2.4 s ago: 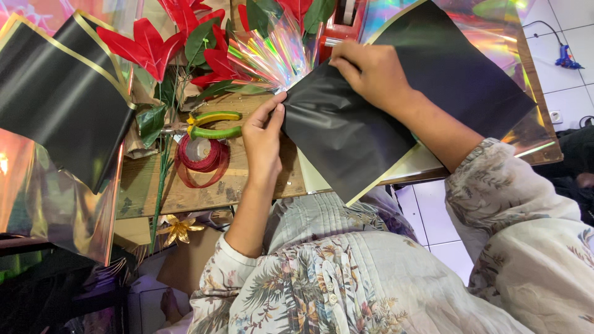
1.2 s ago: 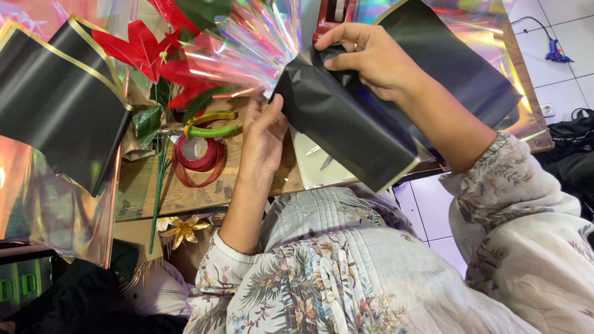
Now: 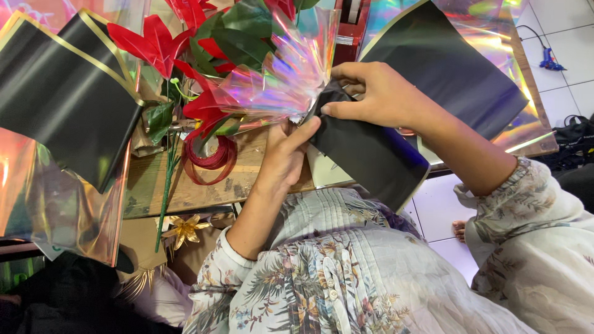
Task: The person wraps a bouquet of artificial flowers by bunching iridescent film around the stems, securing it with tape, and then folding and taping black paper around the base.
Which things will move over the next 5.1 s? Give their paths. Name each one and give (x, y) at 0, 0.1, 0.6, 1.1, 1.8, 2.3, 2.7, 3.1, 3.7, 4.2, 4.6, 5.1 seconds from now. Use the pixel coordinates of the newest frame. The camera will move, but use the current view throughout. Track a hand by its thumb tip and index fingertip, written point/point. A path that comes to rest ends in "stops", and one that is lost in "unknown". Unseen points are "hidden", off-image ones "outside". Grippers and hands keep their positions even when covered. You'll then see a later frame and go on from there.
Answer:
red flower bouquet in iridescent film: (277, 79) (278, 80) (276, 73) (277, 72) (278, 79) (283, 87) (265, 85) (266, 79) (259, 81) (289, 78) (292, 73) (268, 63)
black gold-edged paper sheet: (367, 148) (368, 149) (371, 148) (374, 144) (380, 141) (378, 148) (360, 136) (361, 128) (372, 115) (427, 115) (405, 102) (407, 81)
left hand: (316, 120)/(312, 97) (314, 118)/(315, 103) (309, 114)/(301, 93) (307, 111)/(309, 100) (310, 113)/(323, 106) (312, 120)/(319, 110) (300, 114)/(300, 100) (299, 106)/(301, 102) (301, 108)/(298, 103) (327, 101)/(325, 100) (329, 86)/(327, 90) (317, 73)/(319, 98)
right hand: (324, 110)/(322, 83) (325, 111)/(328, 91) (329, 107)/(322, 83) (329, 102)/(318, 88) (320, 121)/(314, 99) (319, 128)/(325, 107) (341, 152)/(313, 73) (369, 152)/(339, 97) (347, 31)/(357, 37) (331, 108)/(335, 111) (326, 133)/(325, 132) (339, 116)/(342, 120)

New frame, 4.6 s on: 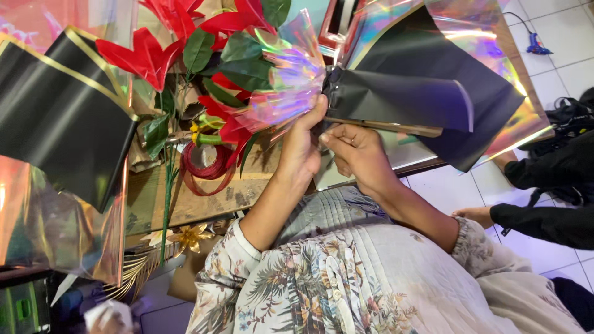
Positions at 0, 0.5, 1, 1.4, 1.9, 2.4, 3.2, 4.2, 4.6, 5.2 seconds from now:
red flower bouquet in iridescent film: (286, 79) (262, 72) (273, 74) (281, 111) (274, 106) (264, 100) (247, 75) (276, 60) stops
black gold-edged paper sheet: (401, 100) (402, 80) (408, 99) (412, 150) (406, 136) (401, 114) (367, 60) (360, 105) (360, 105) hidden
black gold-edged paper sheet: (445, 70) (445, 70) (445, 70) (445, 70) (445, 70) (445, 70) (445, 70) (460, 89) (424, 102) (346, 112)
left hand: (324, 89)/(322, 93) (313, 79)/(315, 102) (315, 99)/(317, 113) (323, 141)/(320, 137) (316, 134)/(310, 129) (306, 121)/(305, 122) (293, 80)/(294, 84) (300, 128)/(283, 114) (293, 116)/(358, 125) (286, 101)/(282, 82)
right hand: (324, 136)/(323, 135) (335, 117)/(338, 121) (334, 56)/(341, 46) (331, 54)/(344, 16) (326, 60)/(325, 51) (319, 67)/(320, 70) (335, 113)/(316, 97) (505, 90)/(513, 86) (450, 141)/(468, 157) (423, 77)/(405, 71)

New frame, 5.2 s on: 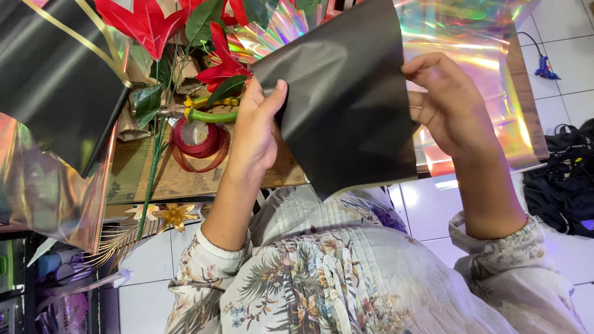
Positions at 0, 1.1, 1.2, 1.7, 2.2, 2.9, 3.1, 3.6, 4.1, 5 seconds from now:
red flower bouquet in iridescent film: (269, 35) (269, 35) (269, 35) (269, 35) (269, 35) (269, 35) (269, 35) (269, 35) (278, 34) (298, 16)
black gold-edged paper sheet: (342, 102) (346, 111) (344, 113) (343, 119) (341, 128) (345, 124) (349, 122) (348, 122) (345, 121) (332, 103)
left hand: (284, 85)/(283, 66) (290, 127)/(269, 113) (286, 127)/(275, 118) (288, 129)/(282, 108) (282, 123)/(284, 108) (283, 114)/(286, 107) (287, 113)/(290, 102) (298, 108)/(291, 103) (301, 101)/(291, 96) (316, 47)/(297, 27)
right hand: (425, 78)/(408, 70) (329, 55)/(353, 46) (325, 62)/(321, 40) (316, 55)/(328, 38) (308, 66)/(311, 60) (323, 87)/(313, 63) (323, 80)/(314, 63) (318, 81)/(340, 69) (316, 60)/(343, 64) (331, 55)/(335, 23)

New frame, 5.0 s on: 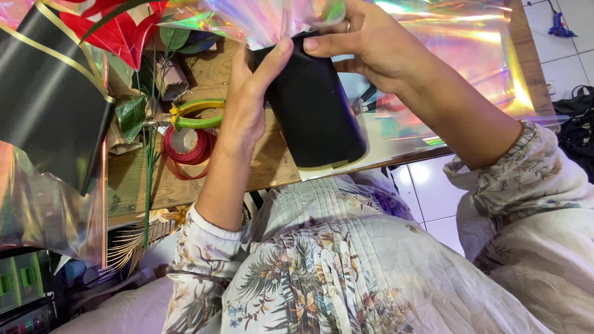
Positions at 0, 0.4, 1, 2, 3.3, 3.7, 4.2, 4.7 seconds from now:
red flower bouquet in iridescent film: (265, 14) (268, 12) (239, 20) (229, 59) (256, 74) (252, 72) (242, 94) (252, 121)
black gold-edged paper sheet: (314, 104) (308, 94) (321, 97) (347, 99) (397, 104) (382, 121) (360, 146) (360, 172)
left hand: (288, 47)/(270, 21) (300, 26)/(293, 1) (300, 35)/(290, 10) (277, 63)/(283, 59) (303, 68)/(319, 79) (295, 73)/(306, 77) (288, 109)/(291, 99) (292, 140)/(297, 129)
right hand: (309, 50)/(311, 13) (311, 33)/(307, 7) (312, 34)/(317, 9) (303, 81)/(289, 59) (314, 92)/(312, 96) (309, 115)/(327, 118) (327, 1)/(312, 33) (325, 32)/(314, 30)

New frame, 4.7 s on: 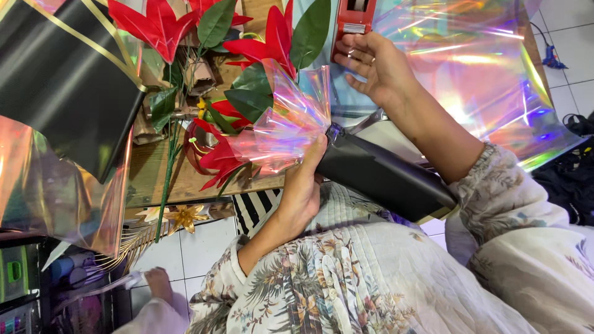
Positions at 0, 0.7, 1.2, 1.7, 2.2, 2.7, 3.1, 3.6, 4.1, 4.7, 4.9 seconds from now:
red flower bouquet in iridescent film: (288, 119) (258, 99) (259, 93) (274, 93) (278, 85) (291, 84) (300, 87) (305, 78) (304, 31) (330, 83) (333, 91)
black gold-edged paper sheet: (385, 174) (397, 169) (405, 149) (433, 143) (432, 123) (408, 112) (423, 124) (396, 125) (365, 122) (424, 126) (433, 126)
left hand: (323, 139)/(325, 131) (311, 131)/(308, 115) (306, 110)/(304, 106) (324, 122)/(323, 122) (324, 98)/(322, 98) (330, 94)/(334, 93) (337, 104)/(343, 104) (339, 111)/(336, 98) (357, 119)/(335, 89) (272, 150)/(265, 131) (213, 154)/(206, 142)
right hand: (358, 43)/(346, 41) (335, 66)/(329, 68) (335, 102)/(328, 98) (342, 134)/(344, 154) (338, 139)/(336, 172) (354, 144)/(357, 120) (341, 120)/(340, 114) (377, 91)/(379, 64) (346, 71)/(373, 62) (378, 94)/(391, 93) (381, 97)/(403, 92)

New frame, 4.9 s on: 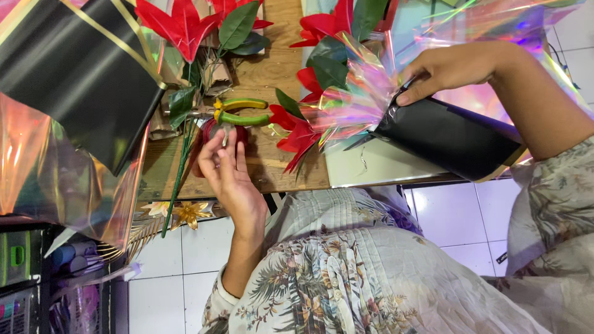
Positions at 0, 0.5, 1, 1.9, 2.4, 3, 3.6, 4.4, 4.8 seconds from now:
red flower bouquet in iridescent film: (353, 97) (345, 101) (324, 86) (333, 80) stops
black gold-edged paper sheet: (450, 137) (433, 141) (414, 136) (488, 150) stops
black gold-edged paper sheet: (82, 76) (82, 76) (67, 78) (172, 67) (315, 140) (346, 93) (392, 93) (356, 109) (277, 97)
left hand: (230, 153)/(224, 141) (267, 139)/(267, 119) (156, 120)/(141, 101) (219, 120)/(198, 122) (307, 226)/(320, 179) (325, 165)/(334, 131) (346, 161)/(361, 149) (356, 163)/(358, 155) (260, 140)/(260, 129)
right hand: (398, 106)/(420, 101) (390, 106)/(390, 109) (372, 93)/(364, 77) (374, 157)/(347, 125) (369, 139)/(379, 94) (346, 188)/(353, 150) (463, 109)/(434, 96) (439, 151)/(439, 138) (426, 102)/(425, 80)

